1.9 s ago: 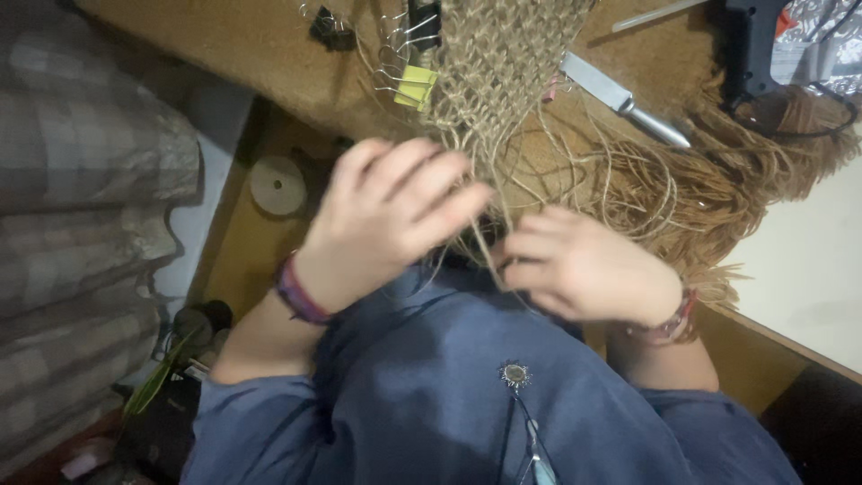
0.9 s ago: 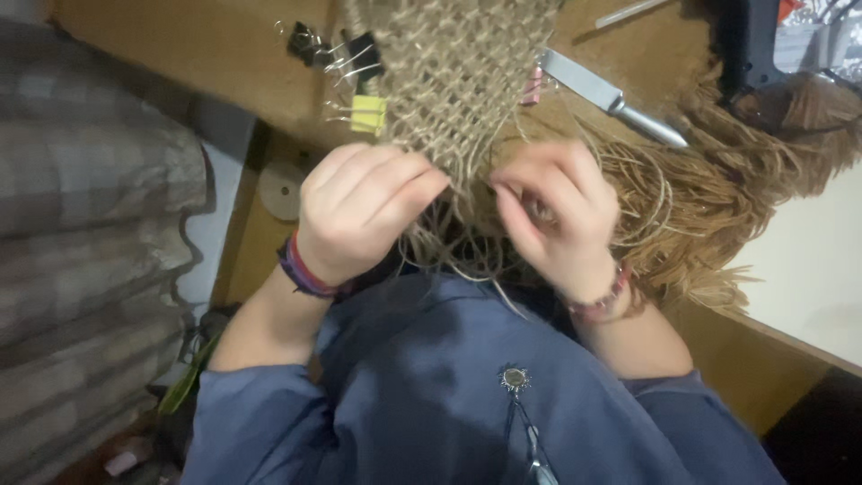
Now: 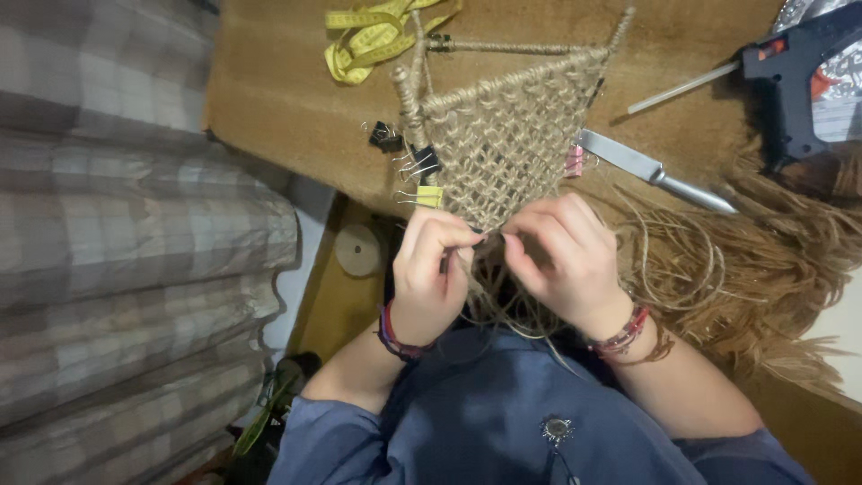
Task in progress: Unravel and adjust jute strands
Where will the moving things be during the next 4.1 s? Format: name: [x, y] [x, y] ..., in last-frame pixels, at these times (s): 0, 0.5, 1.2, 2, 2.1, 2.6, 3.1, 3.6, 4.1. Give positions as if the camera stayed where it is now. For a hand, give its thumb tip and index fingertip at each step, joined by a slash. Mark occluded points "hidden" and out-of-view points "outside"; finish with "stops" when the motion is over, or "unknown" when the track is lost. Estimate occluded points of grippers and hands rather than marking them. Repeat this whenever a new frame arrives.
left hand: [462, 238]/[477, 241] [500, 237]/[512, 215] [502, 240]/[499, 226] [487, 228]/[487, 225] [486, 225]/[489, 225] [498, 224]/[494, 217] [495, 221]/[494, 213] [490, 222]/[494, 215] [483, 240]/[498, 222]
right hand: [505, 229]/[508, 229] [519, 227]/[522, 227] [538, 220]/[539, 215] [720, 429]/[687, 403] [744, 422]/[709, 404] [515, 228]/[516, 223] [506, 234]/[516, 226] [526, 228]/[532, 225] [510, 219]/[512, 215]

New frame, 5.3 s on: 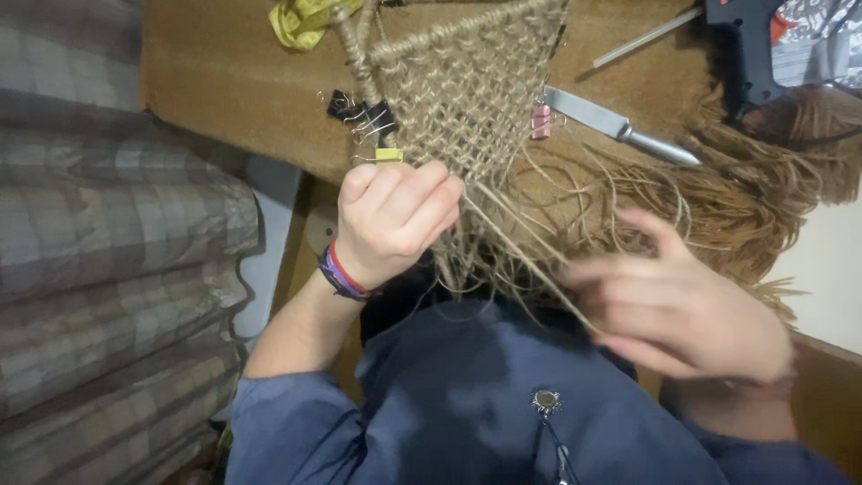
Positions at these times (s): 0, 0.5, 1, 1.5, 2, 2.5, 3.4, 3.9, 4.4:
left hand: [447, 185]/[455, 188] [485, 205]/[482, 195] [454, 307]/[472, 298] [464, 204]/[453, 191] [442, 208]/[448, 191] [463, 210]/[460, 207] [454, 237]/[432, 219] [429, 293]/[445, 266] [384, 271]/[403, 256]
right hand: [592, 341]/[589, 335] [587, 310]/[585, 290] [485, 226]/[495, 211] [497, 196]/[522, 191] [499, 192]/[486, 203] [469, 189]/[474, 191] [480, 212]/[473, 206] [503, 183]/[497, 182] [502, 210]/[503, 200]

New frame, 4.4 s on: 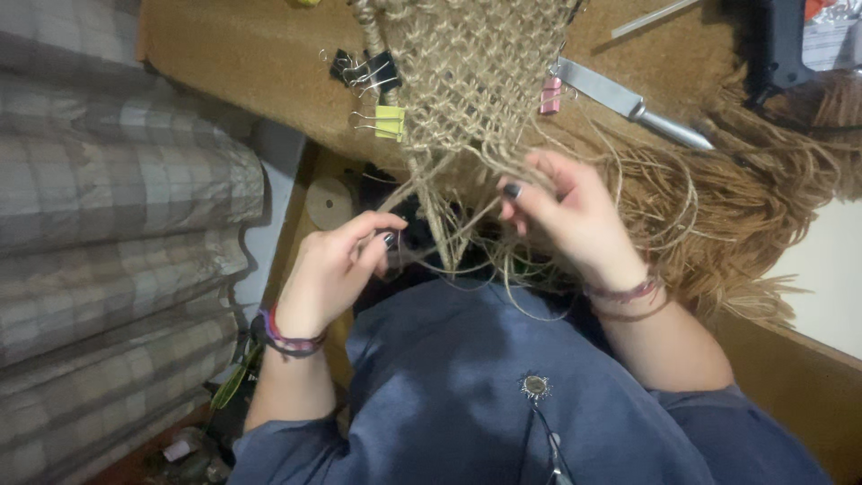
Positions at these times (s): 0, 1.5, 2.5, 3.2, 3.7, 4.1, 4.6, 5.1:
woven jute piece with loose strands: [469, 81] [465, 102] [468, 103] [473, 103] [471, 104] [464, 103] [466, 99] [466, 95]
left hand: [383, 242]/[403, 227] [409, 183]/[413, 181] [440, 217]/[433, 211] [421, 196]/[435, 172] [440, 198]/[444, 170] [415, 188]/[432, 188] [452, 184]/[457, 186] [406, 210]/[411, 238]
right hand: [509, 186]/[511, 175] [451, 177]/[439, 167] [454, 174]/[457, 170] [457, 182]/[467, 167] [456, 194]/[462, 181] [475, 195]/[461, 195] [464, 210]/[459, 223] [487, 207]/[471, 221]

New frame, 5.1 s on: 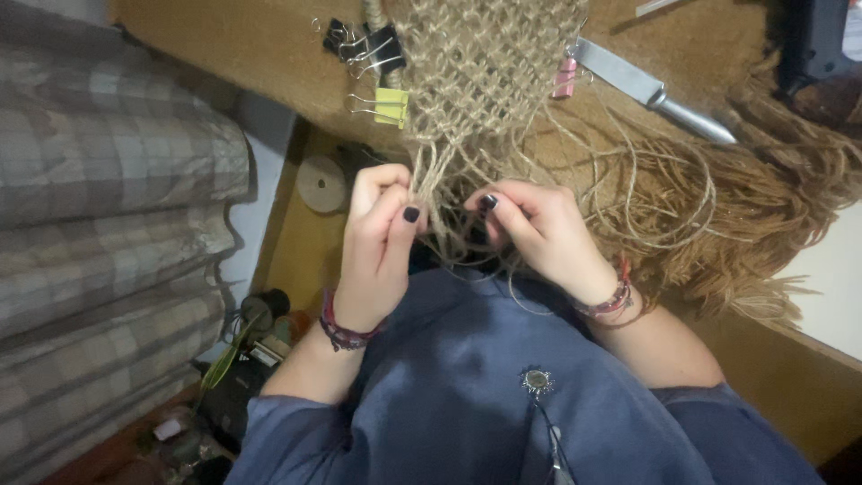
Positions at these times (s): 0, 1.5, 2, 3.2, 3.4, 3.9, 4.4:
left hand: [405, 204]/[410, 233] [471, 157]/[474, 141] [510, 148]/[505, 141] [472, 199]/[466, 152] [479, 196]/[476, 155] [460, 216]/[469, 209] [464, 213]/[489, 208]
right hand: [491, 200]/[473, 213] [528, 213]/[519, 208] [533, 148]/[541, 141] [522, 198]/[519, 202] [532, 197]/[526, 210] [520, 218]/[545, 242] [527, 216]/[541, 239]

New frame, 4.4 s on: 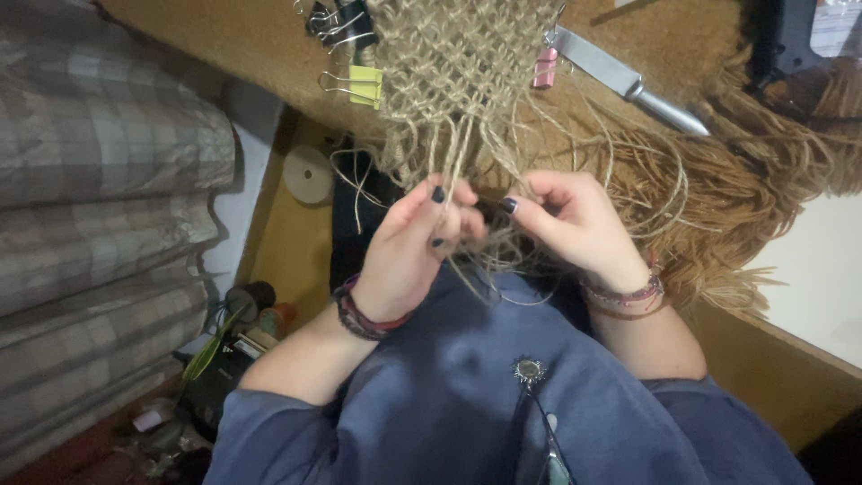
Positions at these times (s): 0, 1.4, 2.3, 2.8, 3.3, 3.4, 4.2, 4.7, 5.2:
woven jute piece with loose strands: [451, 67] [454, 54] [450, 38] [470, 9] stops
left hand: [442, 199]/[467, 194] [471, 124]/[480, 123] [465, 168]/[474, 146] [524, 92]/[505, 98] [498, 103]/[501, 100] [495, 108]/[497, 100] [476, 98]/[480, 109] [484, 80]/[489, 94] [481, 89]/[485, 105]
right hand: [505, 204]/[519, 227] [567, 91]/[567, 87] [516, 110]/[522, 108] [531, 108]/[533, 114] [543, 112]/[538, 106] [552, 137]/[538, 133] [673, 346]/[650, 331] [583, 168]/[579, 165] [511, 104]/[519, 107]

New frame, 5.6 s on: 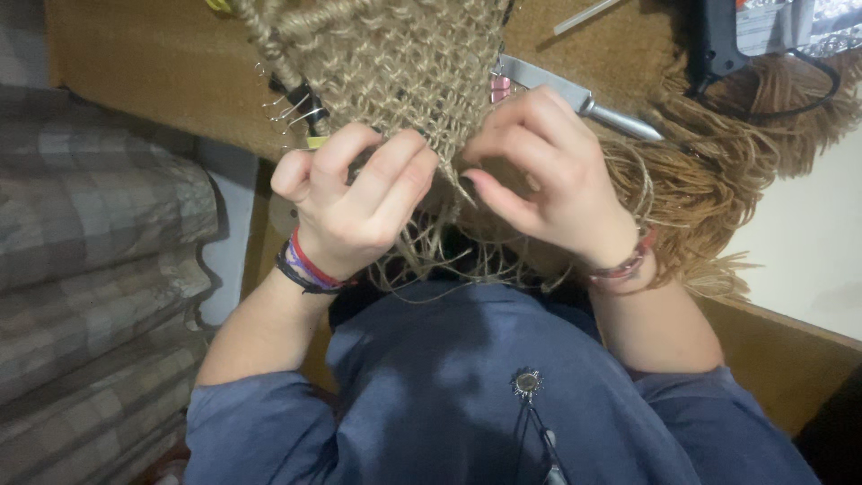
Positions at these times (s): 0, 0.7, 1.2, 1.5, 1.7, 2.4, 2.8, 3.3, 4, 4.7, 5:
left hand: [422, 148]/[425, 158] [422, 153]/[420, 159] [388, 146]/[407, 177] [443, 141]/[460, 154] [478, 157]/[470, 169] [457, 234]/[458, 218] [387, 266]/[458, 218] [466, 136]/[455, 159] [481, 144]/[471, 137] [471, 153]/[468, 140] [460, 141]/[458, 137]
right hand: [466, 176]/[466, 162] [455, 163]/[460, 142] [586, 358]/[566, 344] [655, 445]/[622, 432] [598, 277]/[563, 270] [448, 142]/[463, 133] [477, 145]/[486, 143] [475, 136]/[495, 145] [485, 143]/[485, 140] [510, 164]/[496, 157] [531, 283]/[521, 270]

